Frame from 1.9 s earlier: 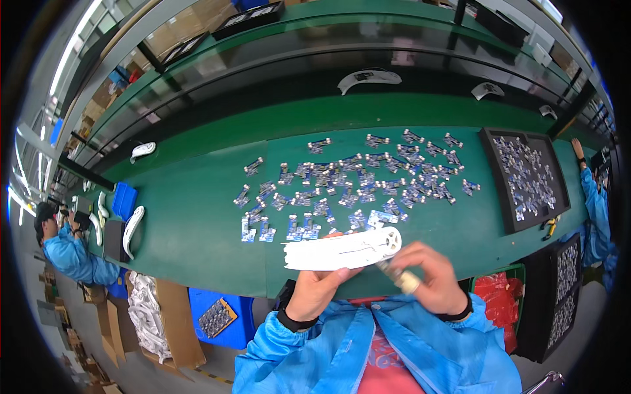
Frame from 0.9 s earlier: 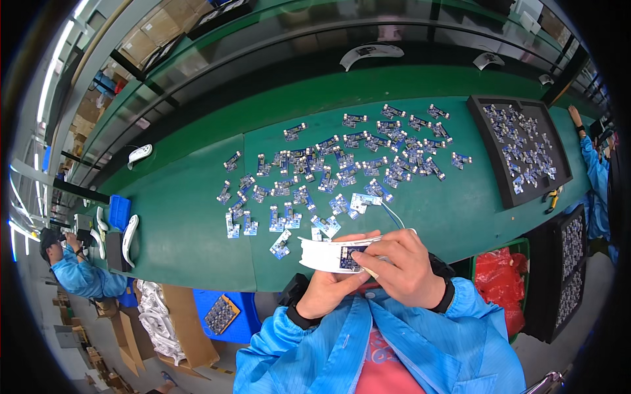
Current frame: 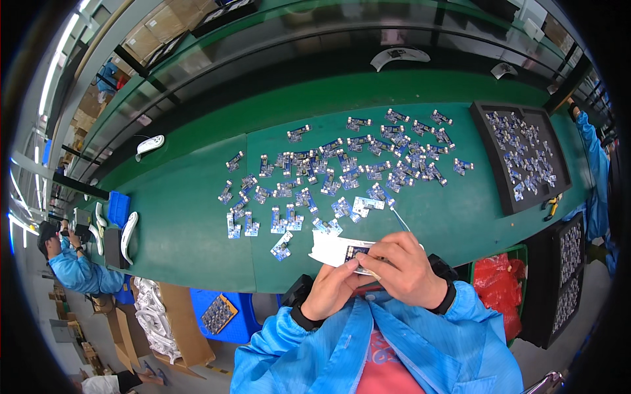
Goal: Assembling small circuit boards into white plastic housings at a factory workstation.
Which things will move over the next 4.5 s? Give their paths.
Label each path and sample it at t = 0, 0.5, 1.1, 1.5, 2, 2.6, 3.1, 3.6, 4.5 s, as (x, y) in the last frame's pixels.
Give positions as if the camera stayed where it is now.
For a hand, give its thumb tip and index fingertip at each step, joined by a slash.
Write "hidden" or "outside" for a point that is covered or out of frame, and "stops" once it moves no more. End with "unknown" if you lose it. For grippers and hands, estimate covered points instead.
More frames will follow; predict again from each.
white plastic housing: (355, 256) (360, 257) (284, 146) (262, 95) (330, 71) stops
white plastic housing: (150, 145) (150, 145) (150, 145) (150, 145) (150, 145) (153, 90) (171, 188) (238, 246) (352, 254)
small blue circuit board: (357, 255) (365, 257) (270, 141) (253, 95) (324, 70) stops
small blue circuit board: (327, 228) (327, 228) (327, 228) (327, 228) (327, 228) (327, 228) (327, 228) (324, 245) (360, 258)
left hand: (356, 264)/(365, 239) (356, 259)/(373, 240) (259, 144)/(276, 134) (243, 94)/(253, 91) (177, 136)/(179, 140) (175, 128)/(178, 127) (154, 205)/(159, 189) (223, 261)/(223, 237) (372, 280)/(365, 235)
right hand: (376, 272)/(365, 255) (401, 245)/(399, 221) (419, 197)/(416, 176) (422, 187)/(413, 175) (433, 181)/(422, 175) (421, 191)/(414, 185) (353, 237)/(345, 227) (338, 248)/(325, 243) (382, 266)/(370, 252)

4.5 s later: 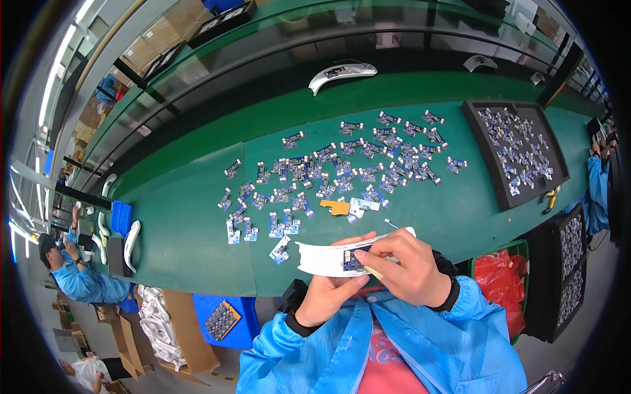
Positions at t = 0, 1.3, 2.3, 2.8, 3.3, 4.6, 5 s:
white plastic housing: (350, 257) (356, 252) (363, 249) (347, 237) (269, 117) (307, 83) (307, 83)
small blue circuit board: (355, 259) (360, 254) (365, 250) (349, 237) (257, 115) (300, 82) (300, 82)
left hand: (368, 280)/(360, 237) (360, 263)/(366, 235) (357, 259)/(364, 238) (334, 241)/(345, 223) (246, 121)/(263, 115) outside/(525, 387) (411, 380)/(455, 392)
right hand: (377, 266)/(363, 252) (379, 267)/(367, 249) (376, 259)/(372, 248) (374, 246)/(375, 213) (403, 205)/(406, 185) (406, 232)/(400, 224) (415, 242)/(409, 235)

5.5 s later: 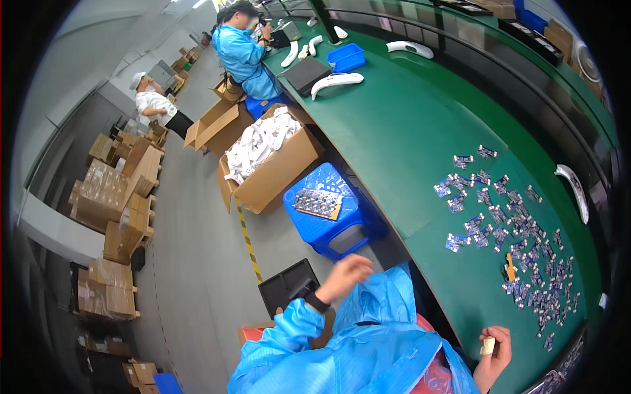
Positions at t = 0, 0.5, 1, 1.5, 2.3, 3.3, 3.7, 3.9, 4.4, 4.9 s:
white plastic housing: (410, 48) (410, 48) (410, 48) (421, 63) (457, 172) (467, 266) (463, 248) (474, 251) (498, 270) (519, 288)
small blue circuit board with orange back: (510, 267) (510, 267) (510, 267) (510, 267) (510, 267) (510, 265) (483, 296) (488, 299) (504, 313) (521, 327)
left hand: (367, 269)/(370, 264) (318, 206)/(322, 189) (372, 112)/(364, 112) (434, 57)/(420, 55) (448, 191)/(458, 177) (441, 284)/(455, 259) (436, 260)/(447, 236) (441, 252)/(452, 226) unknown
right hand: (491, 341)/(490, 328) (483, 335)/(485, 327) (485, 314)/(487, 305) (513, 306)/(513, 296) (473, 297)/(478, 286) (506, 285)/(513, 273) (481, 314)/(492, 301) (482, 318)/(489, 305) (469, 300)/(474, 299) (511, 335)/(521, 328)

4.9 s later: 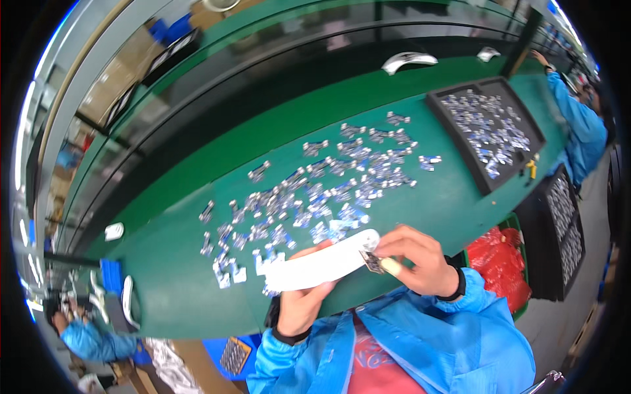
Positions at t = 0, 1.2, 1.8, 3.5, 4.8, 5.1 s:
white plastic housing: (321, 264) (325, 282) (326, 287) (244, 144) stops
white plastic housing: (113, 231) (113, 231) (113, 231) (131, 218) (277, 350) (253, 357)
small blue circuit board with orange back: (372, 262) (326, 282) (330, 285) (238, 144) stops
left hand: (329, 283)/(310, 247) (330, 285)/(333, 262) (327, 286)/(330, 262) (133, 220)/(130, 220) (314, 345)/(297, 319) (279, 358)/(259, 334)
right hand: (382, 262)/(377, 251) (352, 289)/(337, 275) (355, 272)/(343, 252) (370, 216)/(363, 210) (326, 312)/(314, 305) (277, 292)/(264, 290)

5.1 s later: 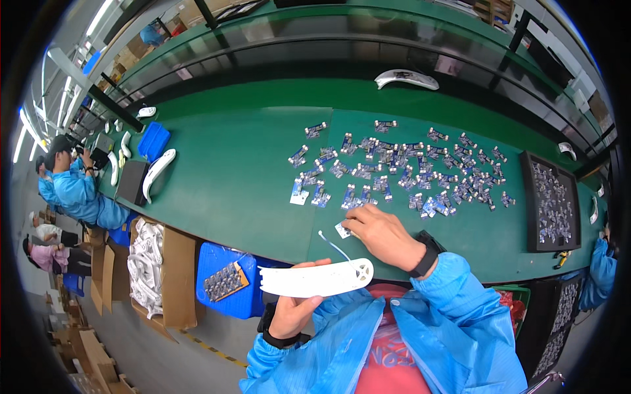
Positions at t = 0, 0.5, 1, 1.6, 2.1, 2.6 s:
white plastic housing: (317, 279) (374, 262) (415, 256) (390, 241) (392, 244) (406, 258)
small blue circuit board: (345, 229) (396, 268) (406, 261) (396, 247) (402, 232) (413, 242)
left hand: (322, 297)/(315, 262) (383, 287)/(378, 246) (412, 281)/(419, 246) (395, 251)/(400, 248) (397, 240)/(409, 231) (405, 243)/(416, 238)
right hand: (360, 230)/(349, 222) (409, 274)/(406, 259) (422, 277)/(420, 256) (411, 262)/(404, 249) (414, 250)/(408, 238) (429, 248)/(431, 224)

